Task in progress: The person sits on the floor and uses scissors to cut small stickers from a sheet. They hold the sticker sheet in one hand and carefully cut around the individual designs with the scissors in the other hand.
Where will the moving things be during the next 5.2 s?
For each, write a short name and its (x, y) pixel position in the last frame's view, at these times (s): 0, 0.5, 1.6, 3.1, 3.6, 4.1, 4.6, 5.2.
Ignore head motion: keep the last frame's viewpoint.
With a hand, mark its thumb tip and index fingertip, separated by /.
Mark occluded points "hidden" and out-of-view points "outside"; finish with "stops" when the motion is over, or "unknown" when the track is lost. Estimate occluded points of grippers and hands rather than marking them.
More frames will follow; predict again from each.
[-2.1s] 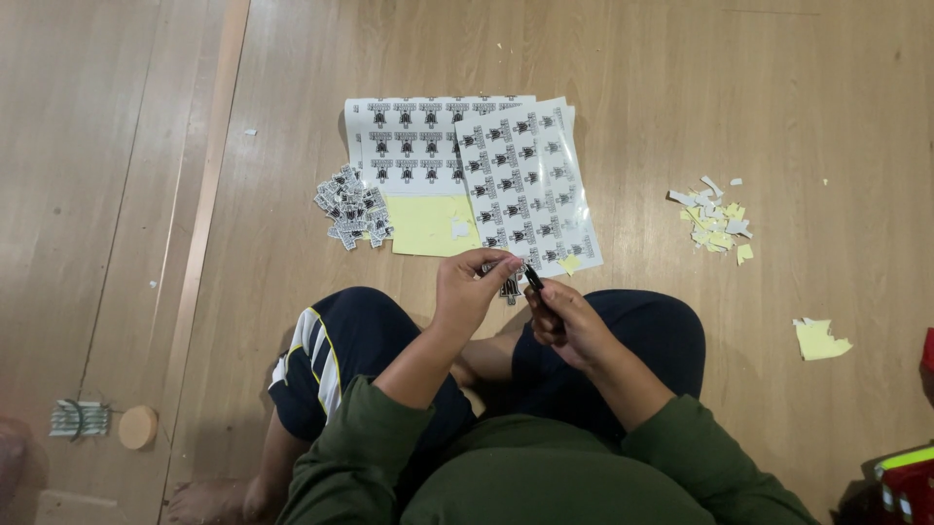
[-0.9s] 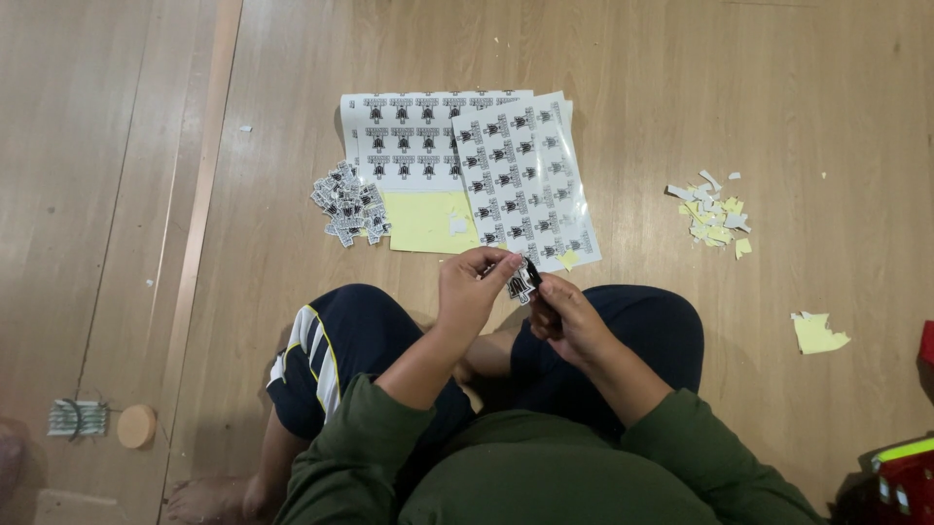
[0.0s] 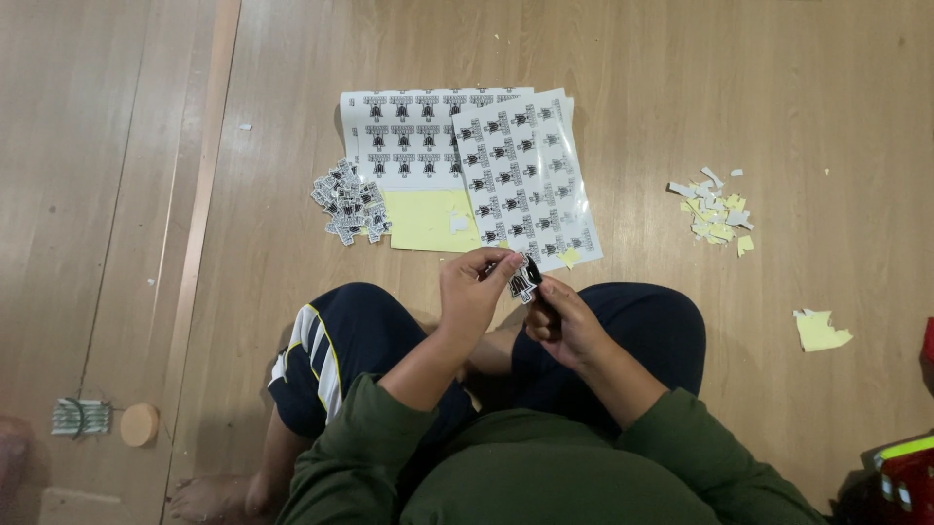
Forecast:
left hand: (522, 253)/(520, 258) (526, 260)/(522, 260) (522, 263)/(517, 262) (523, 263)/(520, 262) (522, 262)/(520, 264) (522, 261)/(520, 262) (527, 263)/(522, 270) (529, 264)/(527, 276)

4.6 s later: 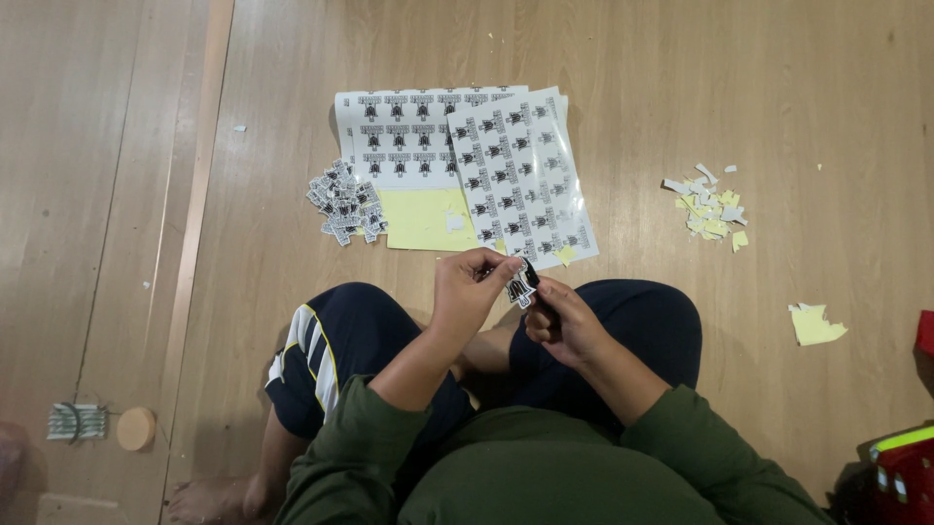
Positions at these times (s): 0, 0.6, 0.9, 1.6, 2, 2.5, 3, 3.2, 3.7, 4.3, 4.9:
small cut-out sticker: (520, 284) (525, 285) (524, 284) (516, 283) (509, 271) (493, 251) (488, 252) (485, 252) (504, 264) stops
left hand: (523, 260)/(517, 267) (525, 261)/(522, 273) (524, 261)/(523, 271) (522, 256)/(519, 263) (525, 269)/(512, 258) (514, 256)/(509, 270) (504, 256)/(499, 262) (505, 252)/(501, 261) (523, 260)/(520, 279) stops

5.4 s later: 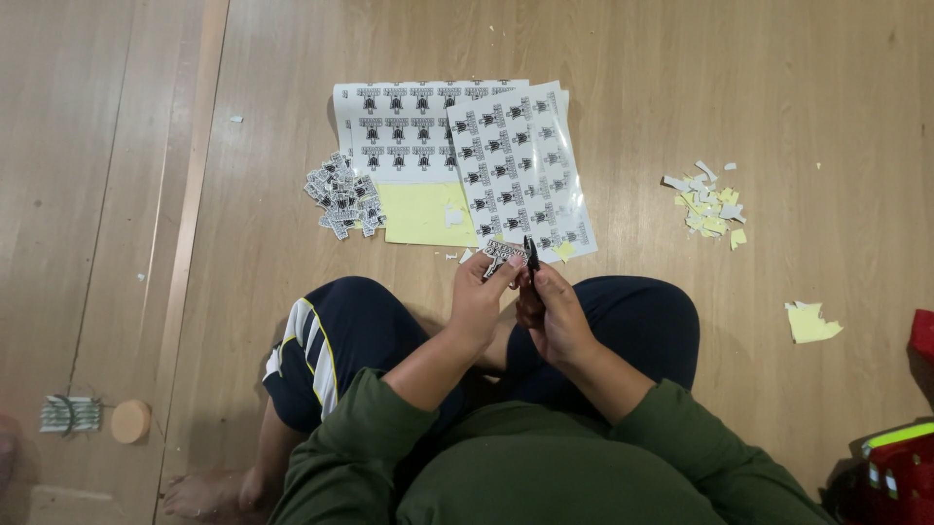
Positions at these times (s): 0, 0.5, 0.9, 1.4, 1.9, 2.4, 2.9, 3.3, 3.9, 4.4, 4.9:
small cut-out sticker: (504, 257) (496, 242) (496, 242) (495, 241) (498, 244) (496, 242) (485, 238) (480, 228) (489, 235) stops
left hand: (522, 255)/(516, 277) (513, 251)/(502, 252) (517, 251)/(505, 268) (509, 255)/(500, 267) (513, 252)/(509, 261) (513, 253)/(506, 265) (500, 245)/(488, 249) (486, 240)/(478, 239) (504, 246)/(503, 261) stops
right hand: (539, 270)/(518, 284) (535, 272)/(518, 290) (534, 271)/(519, 289) (533, 270)/(520, 288) (533, 269)/(521, 287) (538, 264)/(524, 282) (546, 261)/(534, 268) (535, 254)/(526, 254) (521, 263)/(510, 273) stops

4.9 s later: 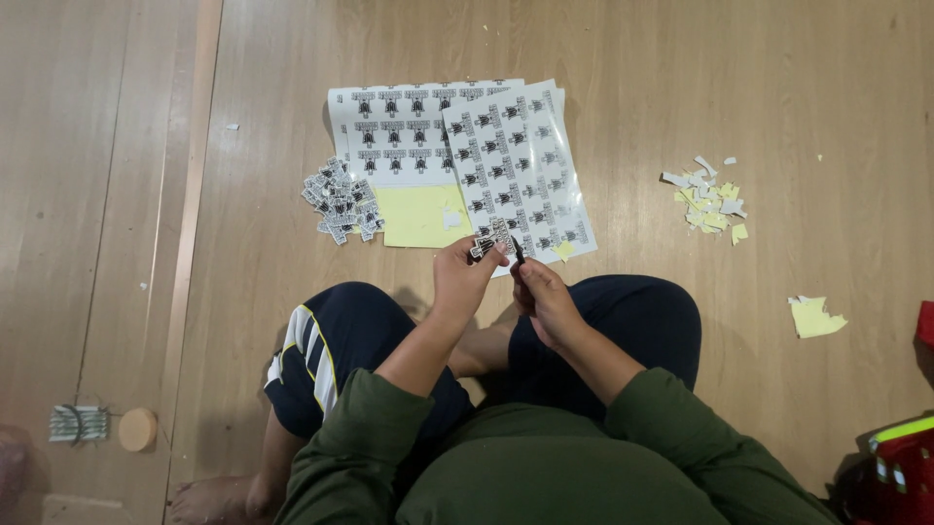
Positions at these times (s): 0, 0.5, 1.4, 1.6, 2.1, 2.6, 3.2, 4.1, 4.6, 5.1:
small black scissors: (520, 258) (531, 253) (594, 280) (628, 286) (658, 311) (654, 305) (588, 249) (555, 218) (550, 222) (548, 223)
small cut-out sticker: (490, 239) (488, 240) (478, 193) (447, 195) hidden hidden hidden hidden hidden hidden
glossy printed sticker sheet: (515, 174) (515, 174) (515, 174) (515, 174) (515, 174) (515, 174) (515, 174) (491, 91) (510, 95) (526, 70)
left hand: (504, 251)/(504, 266) (503, 250)/(502, 262) (469, 203)/(465, 207) (439, 196)/(434, 202) (484, 178)/(458, 187) (457, 173)/(449, 176) (508, 205)/(479, 207) (512, 201)/(477, 207) (507, 217)/(475, 196) (512, 184)/(470, 177)
right hand: (522, 265)/(513, 278) (534, 258)/(522, 270) (603, 273)/(585, 286) (636, 283)/(617, 293) (671, 303)/(646, 315) (668, 301)/(643, 310) (596, 246)/(578, 258) (561, 216)/(544, 229) (556, 220)/(539, 235) (556, 221)/(537, 234)

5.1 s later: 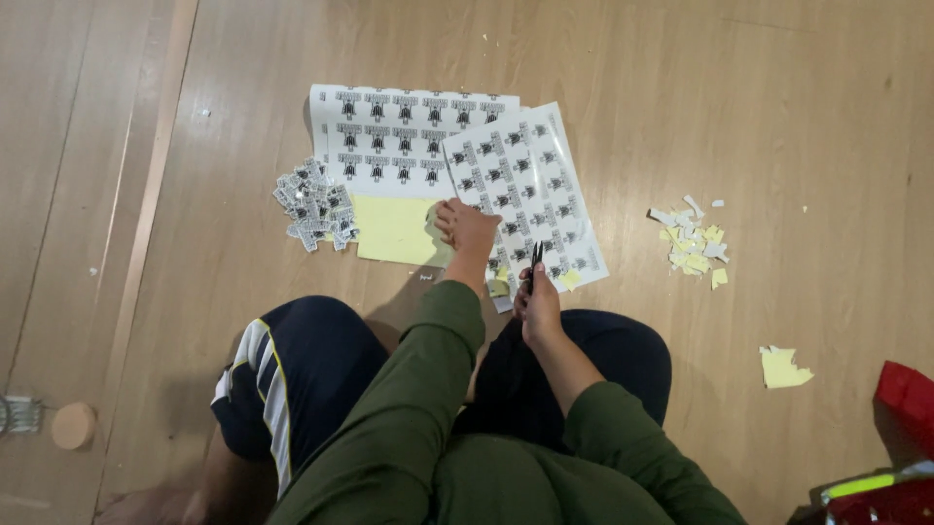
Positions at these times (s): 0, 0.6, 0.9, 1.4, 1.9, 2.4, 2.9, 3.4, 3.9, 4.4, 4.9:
small black scissors: (534, 267) (530, 265) (542, 256) (549, 248) (555, 244) (543, 238) (510, 232) (501, 211) (492, 219) (459, 249) (463, 258)
glossy printed sticker sheet: (524, 198) (524, 201) (463, 276) (443, 305) (463, 201) (404, 188) (197, 154) (138, 148) outside (92, 148) (127, 180)
left hand: (501, 219)/(458, 206) (440, 196)/(438, 194) (407, 207)/(403, 205) (448, 201)/(438, 201) (489, 174)/(483, 173) (497, 164)/(488, 160) (446, 177)/(441, 170) (452, 220)/(450, 216) (429, 219)/(428, 216) (408, 207)/(407, 199) (399, 215)/(402, 207)
right hand: (542, 266)/(522, 278) (533, 255)/(529, 265) (541, 250)/(531, 275) (537, 243)/(529, 257) (538, 238)/(533, 252) (528, 230)/(521, 246) (492, 235)/(491, 249) (484, 220)/(490, 231) (465, 231)/(478, 241) (464, 239)/(454, 263) (467, 252)/(463, 272)

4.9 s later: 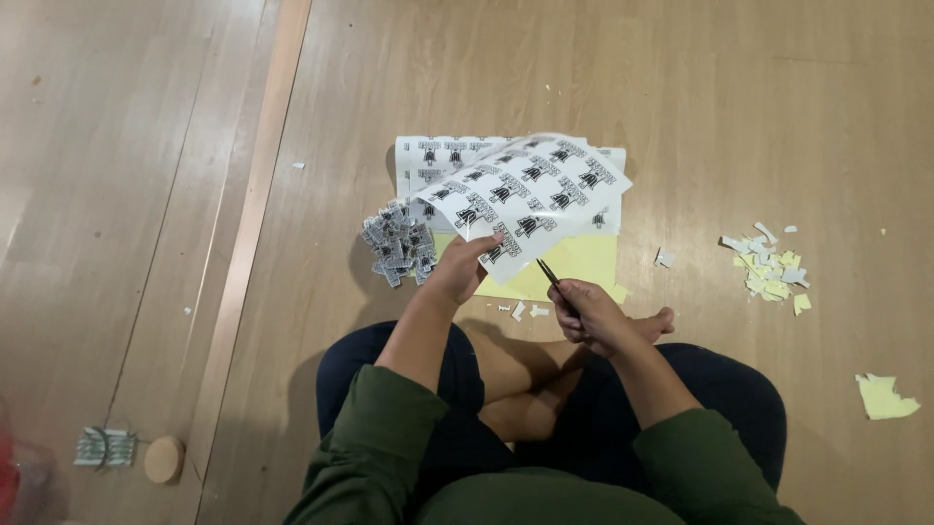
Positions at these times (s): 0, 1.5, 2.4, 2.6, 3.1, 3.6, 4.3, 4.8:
glossy printed sticker sheet: (522, 197) (527, 206) (529, 207) (531, 207) (530, 209) (528, 210) (527, 207) (534, 213)
left hand: (482, 248)/(483, 241) (488, 265)/(491, 259) (488, 263)/(491, 255) (489, 270)/(494, 263) (487, 263)/(491, 256) (486, 266)/(491, 260) (496, 268)/(499, 261) (496, 274)/(500, 268)

